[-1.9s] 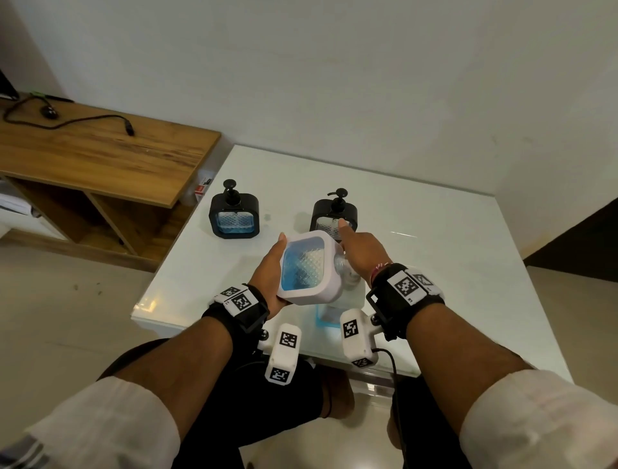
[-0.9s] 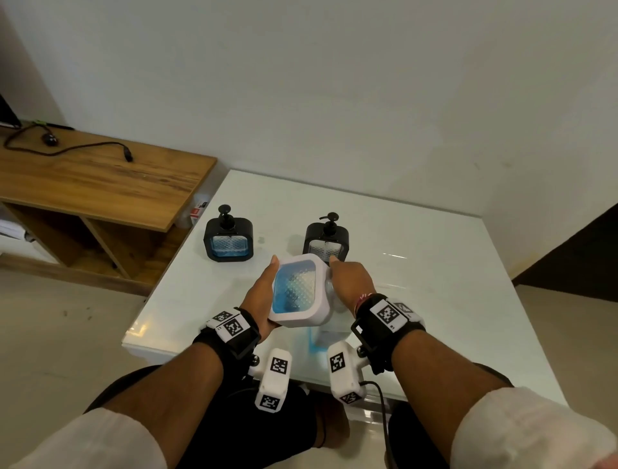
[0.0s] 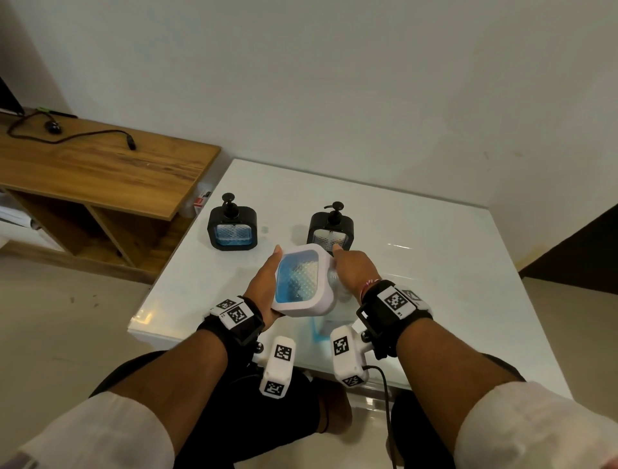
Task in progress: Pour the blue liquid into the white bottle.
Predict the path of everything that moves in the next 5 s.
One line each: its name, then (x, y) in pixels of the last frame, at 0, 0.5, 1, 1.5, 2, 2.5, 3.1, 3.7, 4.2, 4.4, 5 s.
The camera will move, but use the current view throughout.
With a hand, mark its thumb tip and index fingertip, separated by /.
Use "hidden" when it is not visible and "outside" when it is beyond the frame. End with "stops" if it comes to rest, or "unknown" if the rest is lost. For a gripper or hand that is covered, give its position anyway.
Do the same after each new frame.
right hand: (337, 247)/(335, 263) (333, 241)/(336, 259) (332, 240)/(338, 260) (330, 237)/(335, 258) (329, 233)/(333, 254) (333, 235)/(328, 258) (335, 237)/(335, 255) (334, 241)/(334, 260) (349, 253)/(347, 256) (337, 241)/(333, 259) (335, 242)/(339, 259)

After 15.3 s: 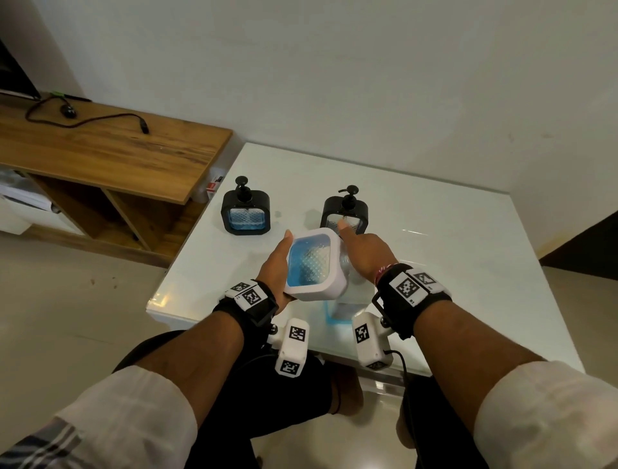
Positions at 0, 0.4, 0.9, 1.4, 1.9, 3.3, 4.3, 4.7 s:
right hand: (342, 221)/(344, 246) (349, 218)/(345, 244) (354, 217)/(347, 250) (349, 217)/(347, 246) (346, 219)/(346, 247) (349, 215)/(348, 239) (345, 217)/(343, 240) (343, 216)/(342, 235)

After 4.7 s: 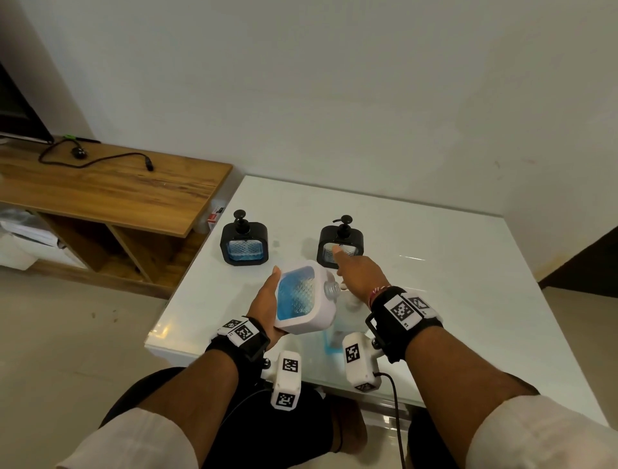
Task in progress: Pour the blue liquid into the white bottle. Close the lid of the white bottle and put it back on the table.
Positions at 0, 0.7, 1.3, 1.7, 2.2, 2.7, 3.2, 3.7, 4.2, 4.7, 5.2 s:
white square bottle: (304, 298) (305, 298) (304, 296) (305, 296) (304, 297) (303, 296) (303, 293) (308, 293) (310, 294) (312, 297) (297, 282)
left hand: (280, 270)/(302, 278) (280, 271)/(303, 279) (280, 270)/(303, 277) (280, 270)/(302, 278) (279, 270)/(301, 277) (279, 269)/(302, 277) (279, 267)/(301, 275) (283, 266)/(306, 274) (286, 266)/(310, 275) (287, 267)/(312, 276) (267, 261)/(290, 264)

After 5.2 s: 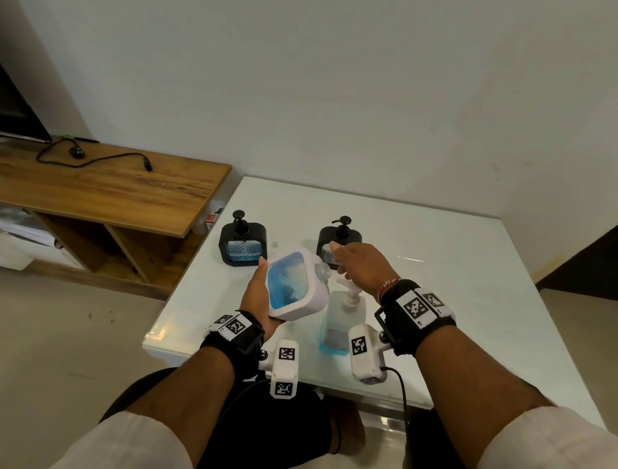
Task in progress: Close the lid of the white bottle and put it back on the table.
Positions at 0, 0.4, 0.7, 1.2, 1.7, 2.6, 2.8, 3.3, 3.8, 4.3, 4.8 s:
white square bottle: (296, 283) (278, 267) (277, 265) (281, 264) (257, 244) (248, 248) (247, 248) (258, 249) (258, 258) (263, 260) (272, 265)
clear pump bottle: (343, 322) (343, 325) (351, 312) (368, 287) (360, 285) stops
white pump lid with tube: hidden (290, 310) (290, 310) (290, 310) (290, 310) hidden hidden (331, 230) (341, 219) (333, 233) (305, 249)
left hand: (266, 262)/(290, 265) (245, 250)/(268, 254) (248, 249)/(273, 251) (251, 248)/(275, 251) (226, 227)/(254, 230) (220, 233)/(246, 234) (215, 235)/(242, 237) (224, 229)/(254, 228) (223, 234)/(250, 236) (231, 234)/(257, 241) (243, 240)/(266, 248)
right hand: (332, 241)/(337, 267) (328, 299)/(337, 281) (353, 279)/(351, 271) (375, 257)/(371, 253) (351, 239)/(341, 234) (286, 300)/(294, 291) (291, 287)/(296, 286) (338, 236)/(333, 221) (344, 232)/(335, 212) (340, 243)/(324, 227) (309, 257)/(297, 239)

